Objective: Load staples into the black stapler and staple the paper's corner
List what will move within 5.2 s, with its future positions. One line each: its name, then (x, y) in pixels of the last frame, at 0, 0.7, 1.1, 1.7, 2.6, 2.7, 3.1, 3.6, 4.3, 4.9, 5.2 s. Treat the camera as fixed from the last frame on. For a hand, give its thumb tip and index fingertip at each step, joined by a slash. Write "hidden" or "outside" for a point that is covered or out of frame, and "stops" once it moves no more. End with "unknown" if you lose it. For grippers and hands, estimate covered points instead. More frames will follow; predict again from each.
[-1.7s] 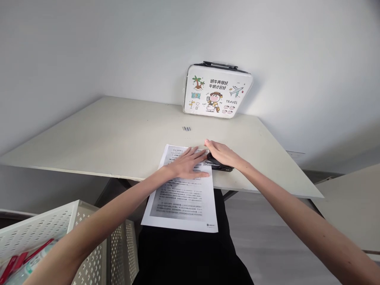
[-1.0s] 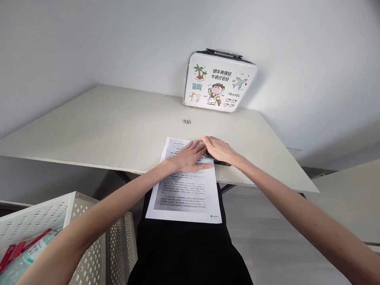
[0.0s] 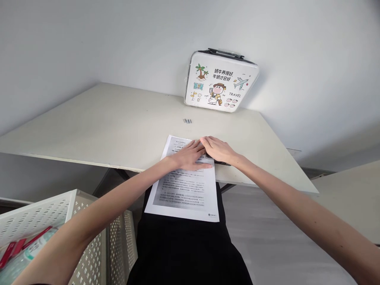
black stapler with orange button: (217, 159) (223, 154) (216, 150) (227, 153) (262, 152) (266, 151) (258, 151) (204, 146) stops
printed paper sheets: (185, 177) (184, 176) (183, 174) (168, 166) (239, 153) (246, 151) (262, 150) stops
left hand: (211, 167)/(214, 149) (187, 162)/(191, 143) (174, 155)/(176, 141) (164, 147)/(165, 136) (228, 162)/(228, 150) (238, 160)/(236, 149) (232, 140)/(233, 135) (186, 138)/(189, 137) (182, 139)/(185, 136) stops
right hand: (203, 140)/(201, 146) (199, 143)/(197, 142) (209, 140)/(203, 144) (232, 158)/(231, 155) (271, 158)/(266, 156) (275, 158)/(270, 155) (265, 156)/(262, 155) (209, 150)/(208, 148) (218, 144)/(210, 142) stops

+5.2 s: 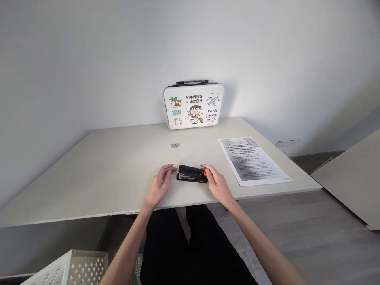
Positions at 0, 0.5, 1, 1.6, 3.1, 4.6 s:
black stapler with orange button: (192, 174) (190, 175) (191, 176) (192, 176) (199, 174) (168, 147)
left hand: (172, 171)/(174, 167) (172, 172)/(175, 169) (171, 171)/(174, 167) (165, 168)/(170, 166) (178, 181)/(177, 169) (153, 172)/(159, 165)
right hand: (206, 169)/(199, 167) (206, 169)/(199, 168) (206, 170)/(199, 168) (203, 173)/(198, 169) (207, 178)/(205, 173) (161, 178)/(162, 176)

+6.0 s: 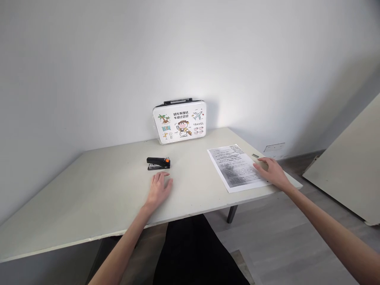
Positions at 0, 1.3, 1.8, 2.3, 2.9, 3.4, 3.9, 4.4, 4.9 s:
printed paper sheets: (236, 167) (234, 168) (206, 189) (169, 202) (156, 204) (153, 202) stops
left hand: (170, 179)/(170, 176) (168, 179)/(167, 171) (171, 184)/(169, 175) (151, 197)/(149, 182) (140, 198)/(139, 184) (139, 197)/(138, 185) (138, 196)/(137, 184) (137, 195)/(137, 183) (133, 192)/(133, 183)
right hand: (255, 164)/(258, 160) (251, 168)/(249, 163) (223, 185)/(220, 174) (193, 196)/(189, 183) (201, 187)/(199, 177) (201, 186)/(200, 177) unknown

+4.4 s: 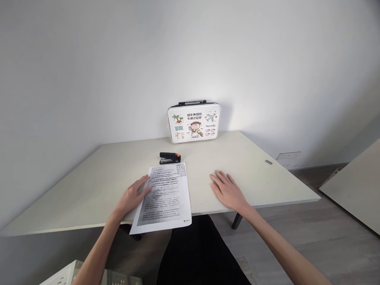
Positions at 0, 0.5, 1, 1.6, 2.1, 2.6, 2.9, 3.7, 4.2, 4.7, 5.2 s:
black stapler with orange button: (170, 158) (170, 158) (170, 158) (171, 156) (186, 157) (218, 180) stops
strip of staples: hidden hidden hidden hidden hidden (178, 156) (178, 156) (178, 156) (178, 156) (175, 156) (182, 165)
left hand: (150, 187)/(150, 176) (147, 184)/(147, 176) (160, 160)/(161, 155) (171, 155)/(170, 154) (182, 157)/(183, 154) (215, 182)/(214, 176) (217, 183)/(215, 176) (203, 185)/(199, 184) (180, 163)/(179, 160) (177, 157)/(175, 155) (185, 159)/(183, 171)
right hand: (212, 185)/(210, 176) (212, 184)/(211, 175) (212, 183)/(210, 175) (212, 183)/(210, 174) (214, 182)/(212, 175) (234, 169)/(226, 173) (230, 172)/(223, 174) (224, 183)/(222, 178) stops

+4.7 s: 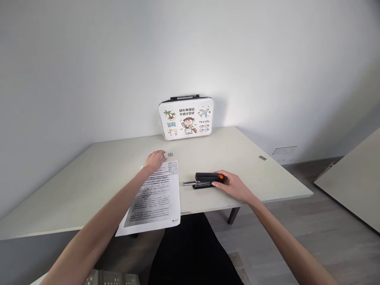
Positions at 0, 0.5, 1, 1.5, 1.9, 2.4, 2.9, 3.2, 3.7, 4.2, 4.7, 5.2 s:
strip of staples: (165, 154) (168, 165) (177, 171) (184, 179) (187, 182) (189, 181) (189, 182) (189, 182) hidden hidden hidden hidden
left hand: (168, 156)/(166, 153) (174, 158)/(173, 170) (182, 171)/(184, 174) (186, 178)/(188, 181) (188, 178)/(189, 180) (189, 180)/(189, 182) (189, 179)/(189, 182) (189, 180)/(189, 182) (190, 181)/(188, 182) (190, 183)/(189, 182) (183, 186)/(183, 185) (194, 186)/(191, 185)

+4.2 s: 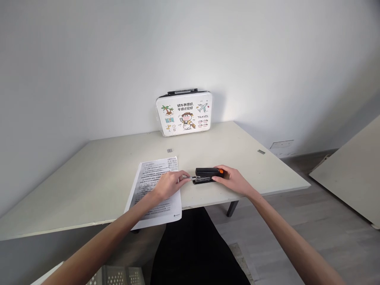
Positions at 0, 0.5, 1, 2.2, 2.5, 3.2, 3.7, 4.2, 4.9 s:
black stapler with orange button: (210, 174) (209, 175) (209, 176) (210, 177) (210, 177) (210, 176) (209, 174) (209, 170) (204, 165)
printed paper sheets: (155, 192) (155, 192) (155, 192) (155, 192) (156, 192) (166, 200) (173, 200) (175, 188) (177, 189)
left hand: (190, 179)/(189, 178) (183, 181)/(183, 181) (194, 182)/(191, 180) (186, 187)/(186, 179) (164, 224)/(167, 195) (169, 231)/(181, 210) (177, 246)/(190, 216) (194, 182)/(197, 162) (202, 182)/(201, 161)
right hand: (214, 177)/(213, 173) (214, 177)/(212, 172) (214, 177)/(211, 172) (215, 178)/(212, 173) (215, 177)/(212, 174) (214, 178)/(212, 173) (214, 176)/(212, 172) (212, 171)/(212, 170) (196, 156)/(194, 157)

